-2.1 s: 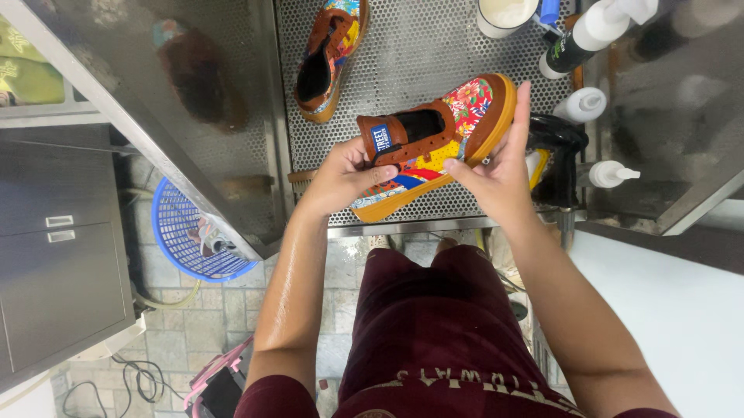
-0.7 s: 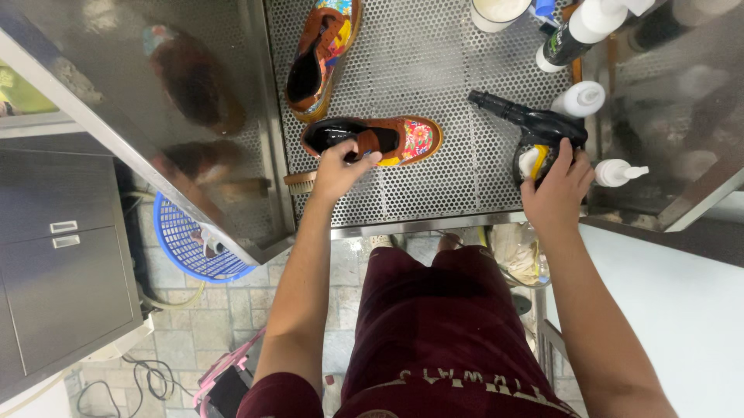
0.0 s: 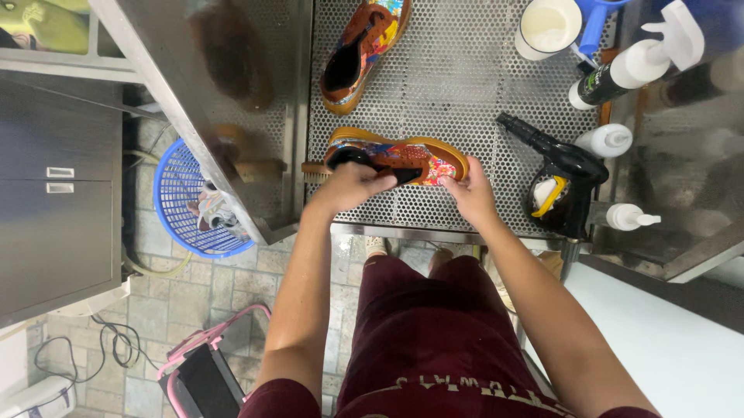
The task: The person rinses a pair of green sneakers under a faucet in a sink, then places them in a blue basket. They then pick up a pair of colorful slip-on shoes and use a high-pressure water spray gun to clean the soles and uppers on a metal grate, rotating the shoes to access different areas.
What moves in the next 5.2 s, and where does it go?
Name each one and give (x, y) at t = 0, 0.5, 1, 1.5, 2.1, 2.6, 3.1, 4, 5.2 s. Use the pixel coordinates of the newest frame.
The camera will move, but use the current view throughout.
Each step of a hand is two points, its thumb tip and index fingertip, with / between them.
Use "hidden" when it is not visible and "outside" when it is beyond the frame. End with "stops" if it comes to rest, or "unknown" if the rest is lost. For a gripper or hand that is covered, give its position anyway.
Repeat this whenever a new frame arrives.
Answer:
colorful shoe with red floral toe: (398, 160) (448, 196) (453, 182) (444, 198) (444, 198) (444, 198) (456, 189) (487, 158) (495, 165)
colorful shoe with blue floral toe: (364, 52) (366, 37) (393, 85) (431, 120) (439, 150) (427, 132) (380, 106) (384, 101) (384, 101)
left hand: (389, 179)/(378, 179) (356, 76)/(354, 59) (363, 152)/(359, 125) (373, 185)/(387, 167) (370, 186)/(360, 185) (370, 159)/(370, 128) (349, 131)/(332, 114) (428, 217)/(420, 167) (426, 228)/(408, 173)
right hand: (442, 178)/(453, 160) (501, 195)/(508, 167) (518, 157)/(528, 118) (525, 117)/(482, 89) (541, 156)/(512, 111) (500, 137)/(482, 113) (489, 183)/(492, 145) (481, 160)/(517, 112) (500, 165)/(531, 108)

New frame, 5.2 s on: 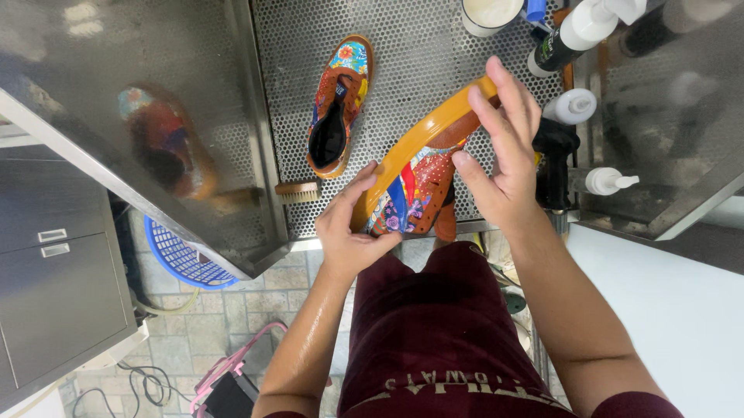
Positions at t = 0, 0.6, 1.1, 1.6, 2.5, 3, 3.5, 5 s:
colorful shoe with red floral toe: (421, 163) (420, 166) (422, 167) (422, 166) (397, 130) (418, 101) (412, 87) (407, 91)
black spray gun with yellow trigger: (556, 149) (556, 149) (556, 149) (556, 149) (532, 131) (517, 145) (535, 205) (521, 249)
left hand: (401, 225)/(370, 176) (392, 228)/(373, 181) (394, 226)/(374, 182) (397, 227)/(376, 186) (384, 151)/(374, 137) (415, 135)/(395, 121) (410, 119)/(385, 108) (403, 124)/(385, 111)
right hand: (454, 152)/(471, 91) (457, 154)/(471, 98) (451, 162)/(474, 97) (450, 163)/(480, 100) (514, 171)/(562, 130) (514, 181)/(552, 155) (529, 234)/(518, 223) (509, 279)/(511, 277)

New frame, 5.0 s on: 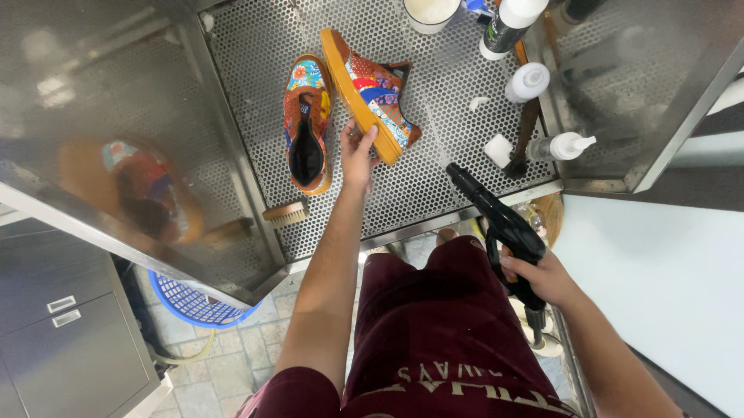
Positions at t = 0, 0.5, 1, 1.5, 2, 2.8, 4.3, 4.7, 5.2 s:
colorful shoe with red floral toe: (370, 98) (366, 97) (333, 131) (243, 139) (242, 130) stops
colorful shoe with blue floral toe: (308, 124) (308, 124) (308, 124) (308, 124) (308, 124) (326, 94) (330, 93) (318, 98) (342, 114)
black spray gun with yellow trigger: (507, 230) (507, 216) (482, 162) (486, 152) (511, 191) (537, 209) (523, 231) (523, 218) (527, 200)
left hand: (373, 129)/(356, 119) (368, 130)/(352, 119) (306, 176)/(331, 156) (223, 180)/(249, 158) (330, 183)/(299, 182) (313, 125)/(329, 117) (322, 121)/(331, 107) (321, 122)/(309, 105) (347, 151)/(339, 123)
right hand: (502, 261)/(504, 259) (502, 253)/(499, 244) (479, 181)/(478, 181) (483, 177)/(476, 175) (522, 217)/(505, 222) (545, 250)/(529, 249) (530, 269)/(519, 259) (521, 255)/(516, 250) (525, 231)/(524, 234)

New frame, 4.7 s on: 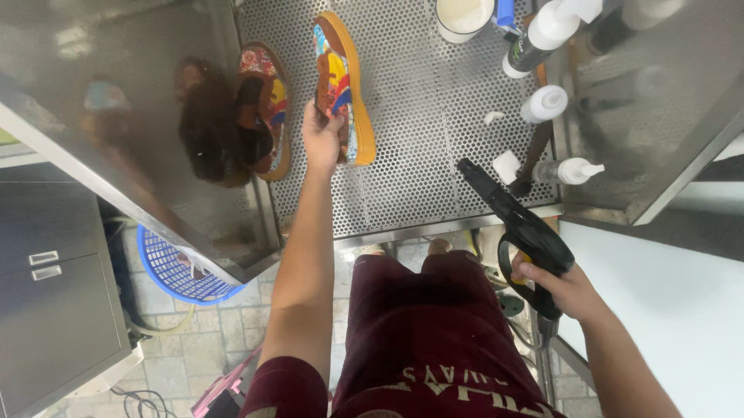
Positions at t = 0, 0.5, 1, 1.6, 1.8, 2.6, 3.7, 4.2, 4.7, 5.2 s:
colorful shoe with blue floral toe: (343, 89) (363, 109) (361, 110) (366, 104) (370, 107) (341, 68) (338, 73) (341, 67) (340, 73) (359, 117)
black spray gun with yellow trigger: (528, 232) (533, 215) (537, 195) (562, 227) (565, 227) (544, 226) (542, 200) (541, 202) (506, 190) (488, 133)
left hand: (341, 115)/(331, 96) (363, 146)/(358, 117) (361, 152)/(364, 131) (367, 140)/(368, 128) (367, 141)/(369, 124) (352, 118)/(310, 111) (324, 116)/(313, 100) (327, 111)/(314, 94) (345, 128)/(301, 91) (345, 202)/(301, 147)
right hand: (522, 267)/(518, 262) (528, 245)/(527, 248) (534, 219)/(530, 234) (555, 263)/(549, 261) (555, 260)/(548, 252) (532, 259)/(531, 266) (532, 237)/(535, 241) (530, 236)/(525, 226) (497, 214)/(500, 212) (501, 153)/(531, 128)

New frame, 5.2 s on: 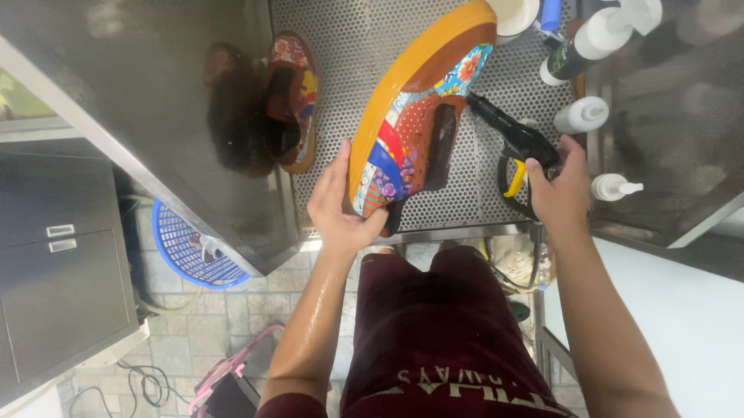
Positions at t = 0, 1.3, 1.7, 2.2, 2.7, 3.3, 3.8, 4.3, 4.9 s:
colorful shoe with red floral toe: (292, 102) (292, 102) (292, 102) (292, 102) (292, 102) (296, 95) (383, 121) (443, 144) (443, 191)
colorful shoe with blue floral toe: (416, 116) (484, 131) (477, 133) (463, 134) (418, 144) (438, 139) (437, 122) stops
black spray gun with yellow trigger: (521, 142) (542, 138) stops
left hand: (378, 200)/(344, 141) (393, 220)/(376, 152) (390, 221)/(375, 151) (388, 218)/(373, 150) (389, 179)/(397, 160) (319, 144)/(298, 125) (378, 190)/(367, 168) (391, 216)/(384, 198) (413, 176)/(404, 159)
right hand: (532, 164)/(565, 140) (476, 140)/(525, 78) (448, 157)/(521, 75) (455, 149)/(513, 73) (437, 179)/(461, 150) (455, 172)/(472, 142) (420, 173)/(422, 139) (446, 185)/(434, 147) (425, 170)/(407, 144)

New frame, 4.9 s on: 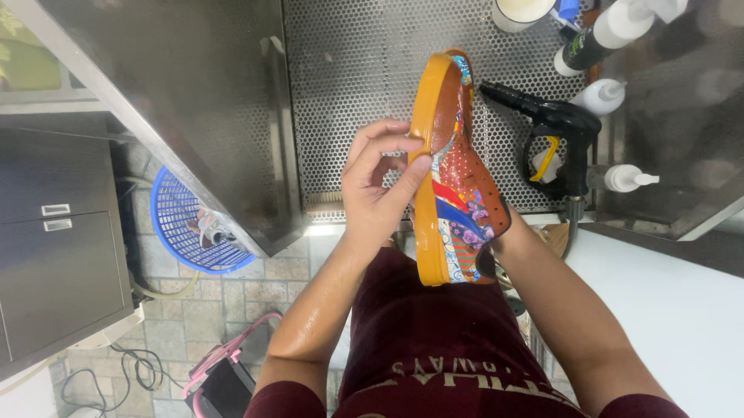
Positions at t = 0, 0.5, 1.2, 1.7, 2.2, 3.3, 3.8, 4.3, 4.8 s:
colorful shoe with red floral toe: (453, 180) (444, 181) (449, 186) (450, 185) (448, 188) (402, 134) (374, 125) (390, 128) (380, 132)
colorful shoe with blue floral toe: (462, 77) (462, 77) (462, 77) (462, 77) (462, 77) (462, 77) (462, 77) (462, 77) (451, 121)
left hand: (425, 163)/(417, 145) (433, 166)/(408, 148) (424, 167)/(411, 153) (434, 170)/(411, 152) (429, 169)/(408, 152) (392, 176)/(402, 157) (358, 149)/(391, 136) (366, 159)/(395, 151) (366, 161)/(379, 153)
right hand: (434, 159)/(416, 132) (430, 160)/(410, 135) (439, 162)/(418, 139) (443, 164)/(422, 142) (443, 165)/(423, 146) (451, 144)/(433, 142) (431, 181)/(425, 168) (408, 200)/(406, 183) (451, 189)/(458, 171)

